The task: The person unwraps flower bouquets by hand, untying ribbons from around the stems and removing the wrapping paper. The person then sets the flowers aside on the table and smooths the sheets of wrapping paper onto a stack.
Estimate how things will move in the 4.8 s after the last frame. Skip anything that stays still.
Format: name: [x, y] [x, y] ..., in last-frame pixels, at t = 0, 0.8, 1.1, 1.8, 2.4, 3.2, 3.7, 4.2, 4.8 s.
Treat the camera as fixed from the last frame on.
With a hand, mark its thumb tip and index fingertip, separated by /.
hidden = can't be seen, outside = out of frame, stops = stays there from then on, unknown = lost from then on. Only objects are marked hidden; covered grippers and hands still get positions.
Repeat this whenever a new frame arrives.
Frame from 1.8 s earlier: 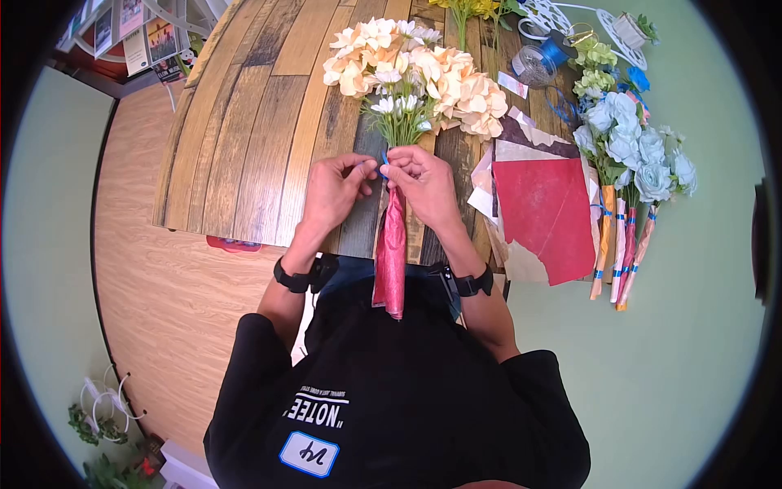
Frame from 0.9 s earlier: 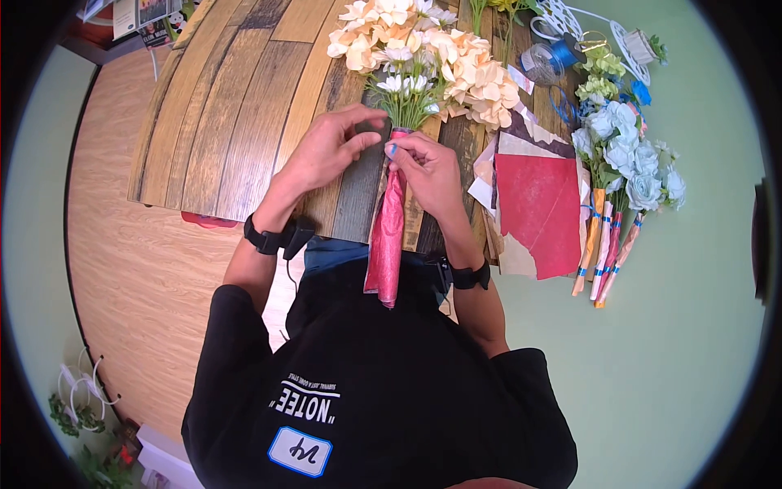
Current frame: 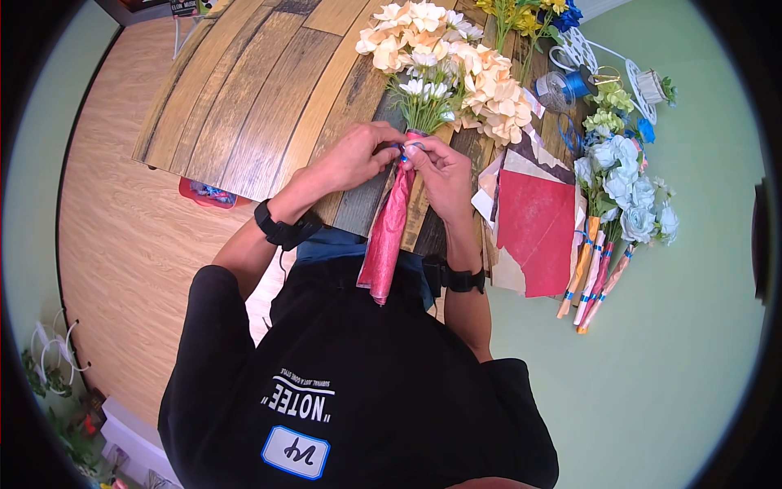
left hand: [395, 153]/[408, 142] [405, 150]/[401, 155] [403, 152]/[397, 159] [401, 151]/[398, 158] [402, 147]/[395, 156] [406, 145]/[399, 154] [409, 150]/[404, 158] [392, 143]/[387, 150] [386, 144]/[378, 147]
right hand: [410, 150]/[405, 147] [414, 147]/[410, 144] [411, 154]/[414, 144] [412, 155]/[413, 139] [413, 157]/[417, 152] [412, 157]/[417, 150] [421, 160]/[424, 157] [430, 169]/[435, 174] [430, 173]/[432, 179]

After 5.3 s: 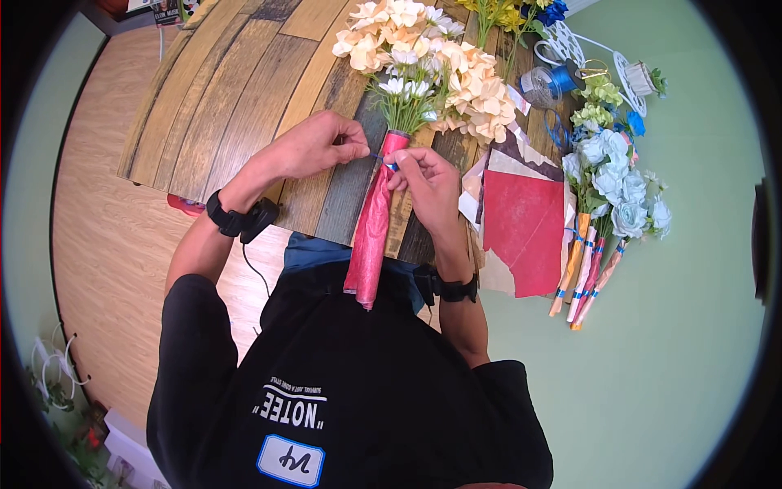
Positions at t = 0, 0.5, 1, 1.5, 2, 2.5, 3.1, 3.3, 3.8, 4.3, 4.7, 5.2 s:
blue ribbon: [391, 165] [388, 157] [395, 156] [398, 156] [385, 160] [391, 158] [395, 151] [393, 147] [393, 151] [391, 153] [399, 147] [393, 154]
left hand: [364, 153]/[354, 156] [378, 156]/[369, 158] [389, 143]/[397, 140] [385, 148]/[401, 142] [376, 154]/[381, 151] [384, 162]/[384, 152] [387, 159]/[378, 164] stops
right hand: [400, 156]/[392, 159] [384, 167]/[388, 153] [391, 163]/[388, 158] [391, 165]/[388, 158] [394, 162]/[394, 157] [396, 158]/[394, 153] [389, 167]/[395, 153] stops

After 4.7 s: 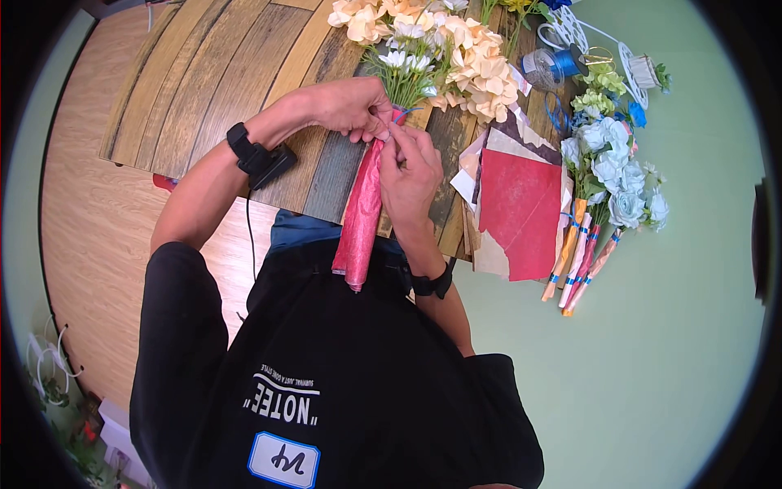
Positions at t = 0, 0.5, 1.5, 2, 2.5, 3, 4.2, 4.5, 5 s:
right hand: [391, 143]/[394, 124] [390, 142]/[392, 128] [390, 141]/[394, 132] [388, 141]/[391, 137] [389, 143]/[393, 136] [388, 140]/[389, 122] [391, 141]/[394, 133] [390, 138]/[390, 135] [383, 143]/[386, 144]

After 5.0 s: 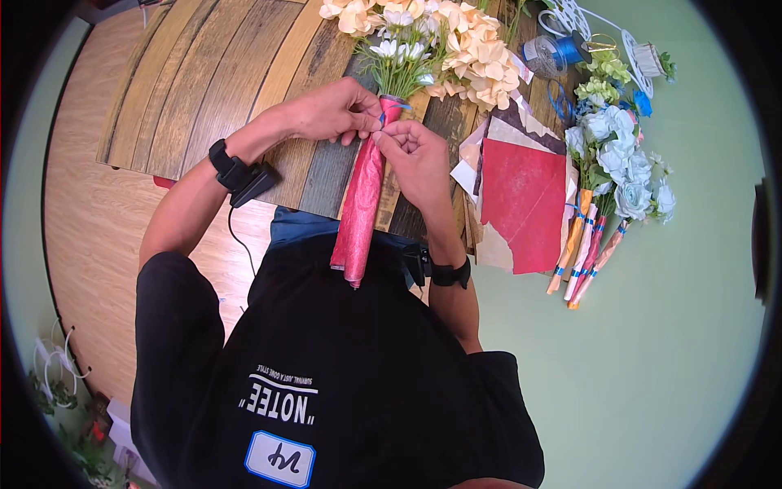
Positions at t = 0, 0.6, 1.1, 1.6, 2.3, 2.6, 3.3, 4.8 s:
left hand: [379, 128]/[371, 133] [379, 125]/[371, 131] [380, 123]/[368, 128] [377, 121]/[366, 129] [380, 114]/[378, 121] [375, 115]/[370, 123] [371, 118]/[359, 123] [365, 125]/[360, 121]
right hand: [379, 135]/[381, 136] [385, 132]/[392, 131] [382, 135]/[386, 125] [385, 131]/[387, 127] [383, 129]/[387, 121] [387, 131]/[387, 122] [384, 132]/[382, 125] [374, 135]/[376, 126]

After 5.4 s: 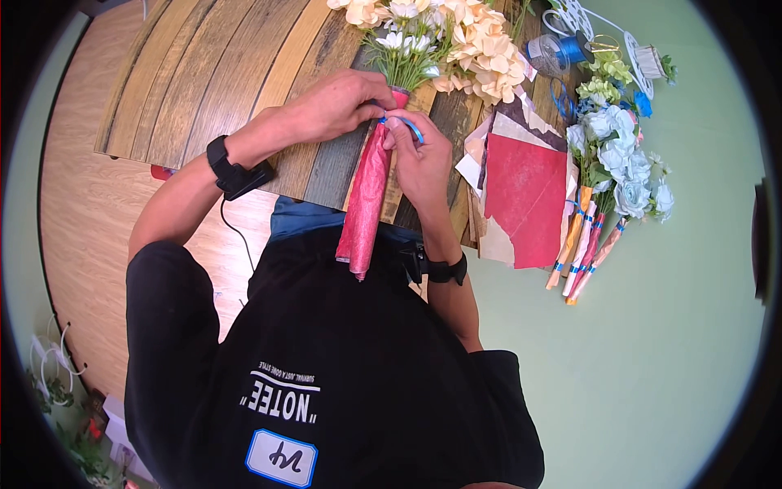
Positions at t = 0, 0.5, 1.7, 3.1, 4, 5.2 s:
left hand: [380, 116]/[392, 104] [383, 117]/[385, 116] [388, 112]/[382, 119] [385, 115]/[379, 113] [392, 116]/[385, 121] [390, 113]/[384, 121]

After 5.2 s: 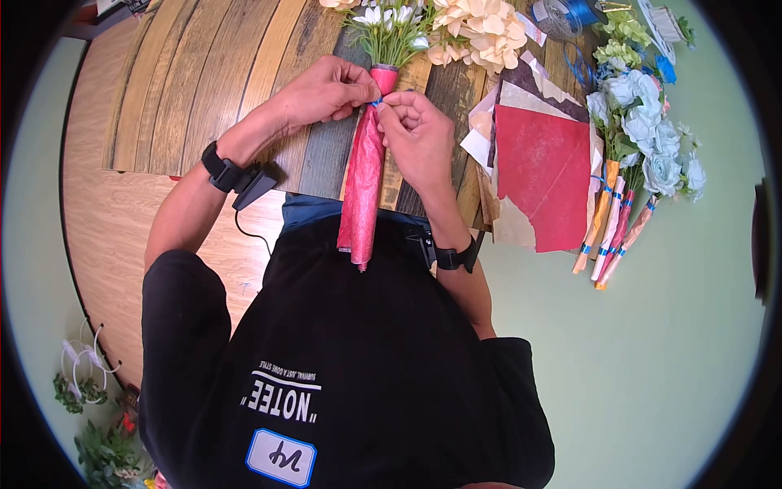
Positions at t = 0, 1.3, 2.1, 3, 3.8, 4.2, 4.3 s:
peach and white flower bouquet wrapped in red paper: [385, 68] [385, 68] [385, 68] [385, 68] [402, 67] [422, 62] [415, 55]
blue ribbon: [376, 103] [381, 100] [377, 102] [376, 103] [390, 95] [412, 93] [403, 88]
left hand: [376, 93]/[372, 103] [380, 97]/[375, 107] [367, 93]/[358, 92] [351, 106]/[336, 102] [399, 144]/[375, 141] [411, 128]/[392, 119] [404, 125]/[401, 121]
right hand: [382, 108]/[384, 101] [383, 109]/[382, 111] [383, 117]/[389, 119] [399, 122]/[399, 115] [402, 178]/[391, 165] [418, 172]/[400, 185] [410, 170]/[394, 184]

